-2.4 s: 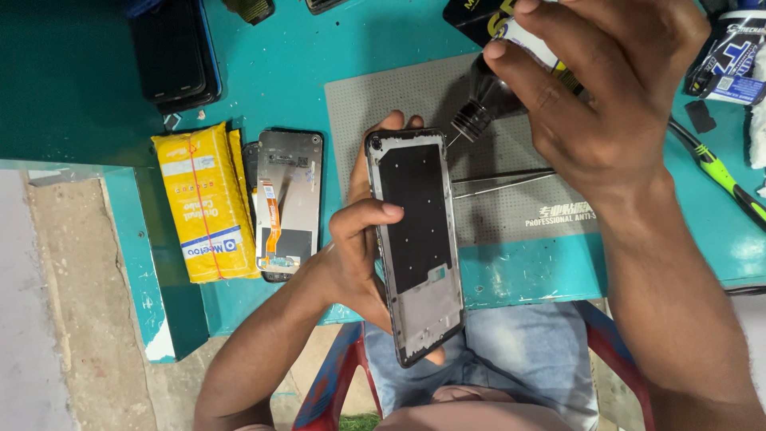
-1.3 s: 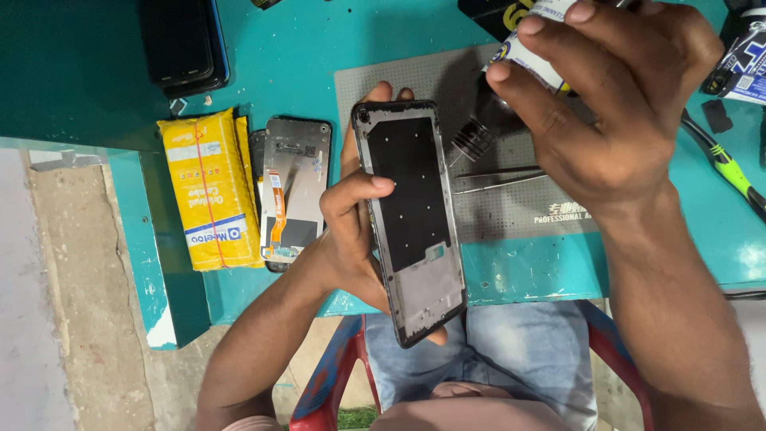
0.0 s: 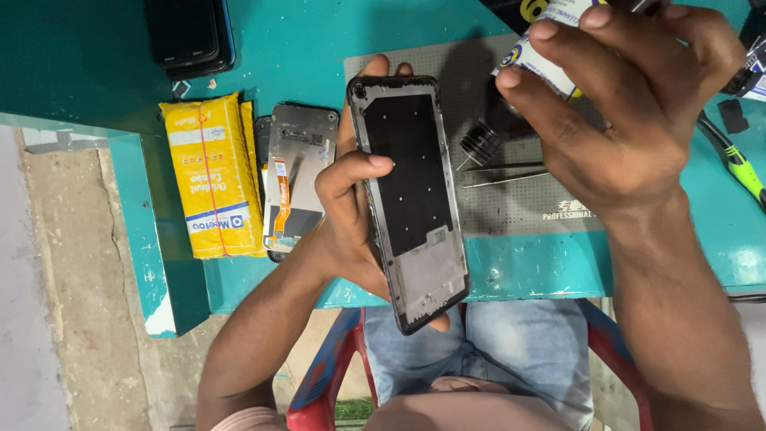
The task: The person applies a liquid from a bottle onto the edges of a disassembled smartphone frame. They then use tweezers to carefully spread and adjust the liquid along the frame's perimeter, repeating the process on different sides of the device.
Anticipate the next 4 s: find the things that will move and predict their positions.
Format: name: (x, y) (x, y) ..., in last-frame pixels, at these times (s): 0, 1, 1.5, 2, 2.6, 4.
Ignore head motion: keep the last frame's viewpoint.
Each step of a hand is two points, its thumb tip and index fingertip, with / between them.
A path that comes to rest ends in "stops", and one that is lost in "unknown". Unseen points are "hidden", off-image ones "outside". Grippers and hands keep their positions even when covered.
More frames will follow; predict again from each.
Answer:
smartphone frame: (408, 200) (402, 194) (397, 186) (380, 175) (369, 161) (337, 141)
dark bottle with white label: (557, 56) (555, 70) (549, 77) (536, 90) (534, 98) (531, 108)
left hand: (446, 324)/(372, 155) (443, 316)/(370, 150) (446, 309)/(359, 143) (441, 301)/(336, 132) (440, 287)/(319, 122) (434, 257)/(269, 107)
right hand: (526, 101)/(509, 93) (521, 104)/(506, 108) (523, 105)/(505, 120) (507, 120)/(498, 132) (511, 117)/(492, 144) (511, 131)/(493, 153)

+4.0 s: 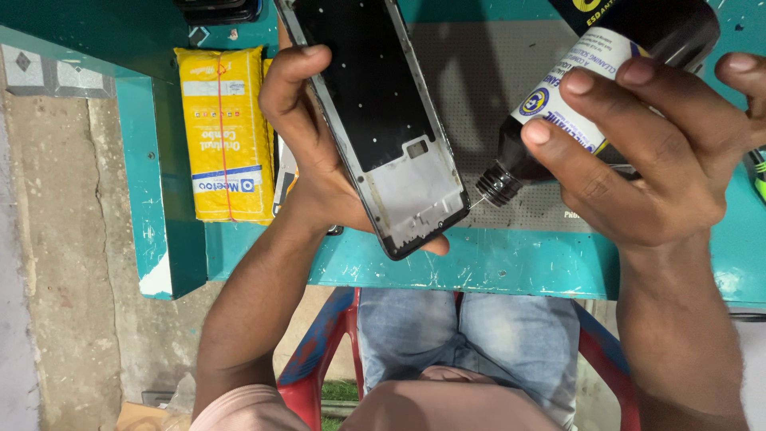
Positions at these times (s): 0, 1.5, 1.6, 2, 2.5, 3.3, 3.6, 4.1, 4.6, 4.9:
smartphone frame: (373, 105) (422, 118) (423, 117) (427, 120) (439, 123) (445, 137) (442, 140) (445, 148) (440, 140) (457, 136)
dark bottle with white label: (589, 91) outside outside outside hidden hidden hidden hidden hidden hidden
metal tweezers: (544, 169) (544, 169) (544, 169) (555, 171) (672, 271) (521, 292) (521, 298) (513, 292) (505, 295) (501, 293)
left hand: (454, 243)/(311, 56) (445, 231)/(404, 67) (445, 229)/(403, 66) (446, 227)/(413, 81) (444, 231)/(436, 71) (450, 234)/(446, 93) (451, 226)/(463, 142) (450, 228)/(474, 179) (451, 227)/(451, 126) (455, 236)/(462, 93)
right hand: (549, 119)/(530, 140) outside unknown

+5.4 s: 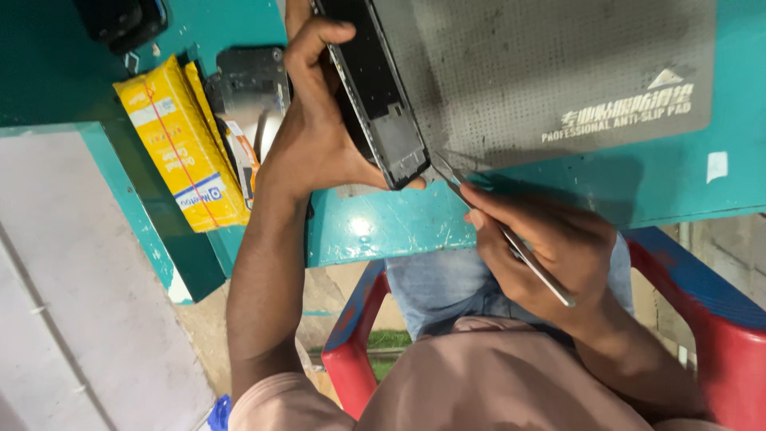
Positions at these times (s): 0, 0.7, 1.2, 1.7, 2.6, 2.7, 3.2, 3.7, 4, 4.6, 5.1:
smartphone frame: (371, 83) (378, 82) (379, 84) (369, 77) (363, 67) (367, 71) (368, 74) (368, 80) (368, 75) (374, 75) (377, 72)
metal tweezers: (505, 233) (503, 235) (480, 217) (466, 194) (451, 164) (461, 191) (492, 157) (462, 139) (463, 138) (455, 115) (465, 120)
left hand: (420, 183)/(334, 37) (418, 182)/(336, 31) (417, 180)/(333, 28) (419, 175)/(333, 27) (415, 170)/(335, 18) (418, 172)/(334, 21) (421, 182)/(338, 23) (417, 185)/(336, 24) (417, 181)/(338, 21) (419, 184)/(347, 20) (419, 182)/(347, 11)
right hand: (477, 211)/(475, 184) (475, 213)/(473, 186) (453, 194)/(449, 162) (440, 175)/(433, 146) (431, 141)/(423, 106) (434, 160)/(429, 126) (456, 132)/(449, 100) (433, 135)/(429, 88) (432, 132)/(427, 88) (427, 114)/(418, 63) (433, 111)/(425, 60)

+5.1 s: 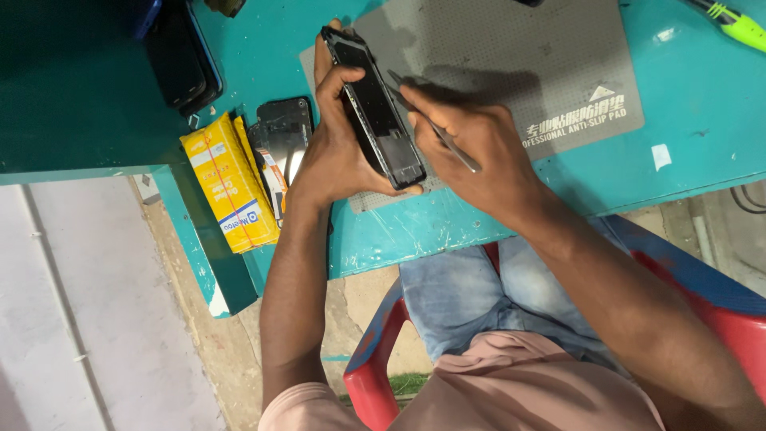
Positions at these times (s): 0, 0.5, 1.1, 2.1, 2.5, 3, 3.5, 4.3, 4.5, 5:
smartphone frame: (373, 107) (371, 106) (372, 107) (372, 113) (374, 110) (378, 110) (374, 107) (372, 106) (372, 110) (353, 144)
metal tweezers: (434, 123) (431, 120) (431, 118) (422, 113) (427, 108) (416, 86) (419, 87) (459, 108) (484, 90) (470, 87)
green and black toothbrush: (722, 14) (722, 14) (722, 14) (722, 14) (722, 14) (722, 14) (722, 14) (722, 14) (722, 14) outside
left hand: (417, 194)/(348, 65) (416, 193)/(348, 71) (418, 194)/(348, 70) (416, 197)/(349, 78) (417, 195)/(350, 74) (423, 194)/(355, 72) (422, 194)/(350, 68) (422, 194)/(347, 69) (419, 197)/(345, 70) (409, 237)/(319, 100)
right hand: (410, 120)/(401, 86) (409, 118)/(400, 85) (409, 114)/(399, 81) (400, 104)/(388, 72) (397, 98)/(384, 65) (400, 91)/(385, 59) (399, 94)/(384, 64) (435, 109)/(428, 72) (458, 96)/(454, 46) (678, 42)/(679, 11)

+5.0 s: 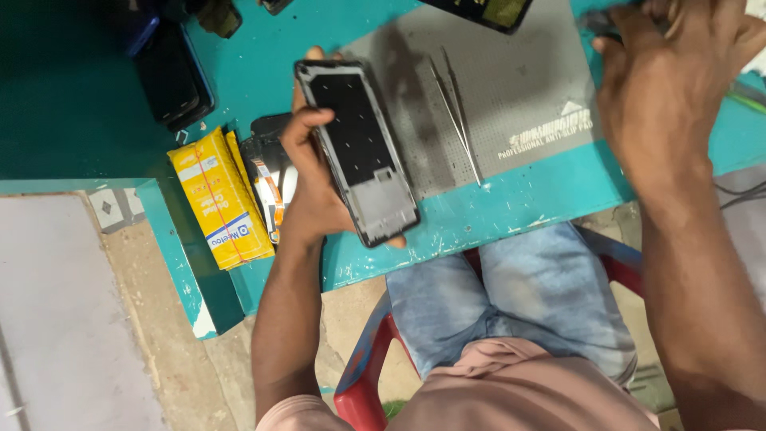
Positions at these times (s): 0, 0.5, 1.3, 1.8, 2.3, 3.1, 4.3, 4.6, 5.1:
smartphone frame: (357, 150) (354, 169) (349, 170) (359, 165) (356, 165) (314, 167) (331, 177) (338, 180) (331, 177)
green and black toothbrush: (700, 72) (444, 73) (418, 69) (437, 116) (441, 153) (470, 30) (472, 3) (480, 1) (486, 1)
left hand: (406, 241)/(330, 107) (383, 283)/(320, 128) (359, 280)/(319, 137) (383, 276)/(326, 135) (393, 276)/(323, 137) (394, 270)/(256, 143) (390, 229)/(291, 207) (393, 215)/(302, 211) (397, 228)/(268, 151)
right hand: (620, 72)/(620, 47) (464, 87)/(427, 76) (449, 127)/(413, 135) (461, 147)/(420, 150) (464, 181)/(416, 182) (479, 12)/outside outside outside outside

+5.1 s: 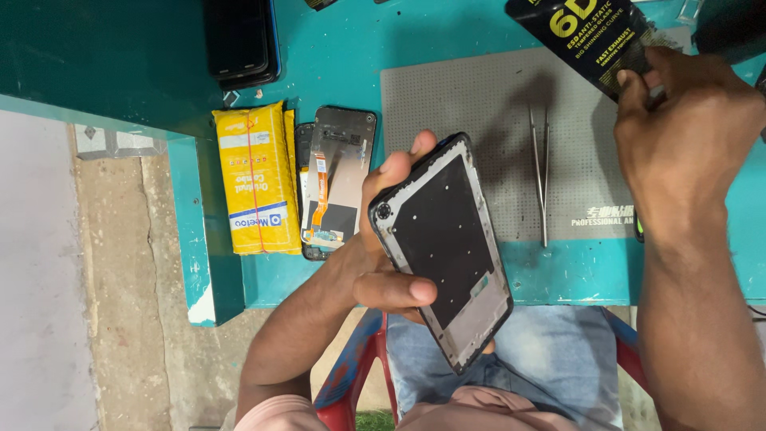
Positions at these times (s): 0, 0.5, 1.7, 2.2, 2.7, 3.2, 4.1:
smartphone frame: (442, 248) (442, 251) (432, 229) (435, 226) (437, 238) (437, 241) (440, 231)
green and black toothbrush: (646, 126) (646, 126) (634, 134) (636, 133) (636, 140) (635, 139) (629, 136)
left hand: (479, 312)/(400, 210) (490, 322)/(422, 293) (489, 306)/(409, 263) (469, 299)/(409, 261) (488, 320)/(413, 274) (432, 281)/(388, 147) (448, 273)/(385, 196)
right hand: (635, 85)/(648, 62) (638, 82)/(650, 65) (630, 91)/(639, 78) (630, 91)/(642, 71) (627, 96)/(638, 83) stops

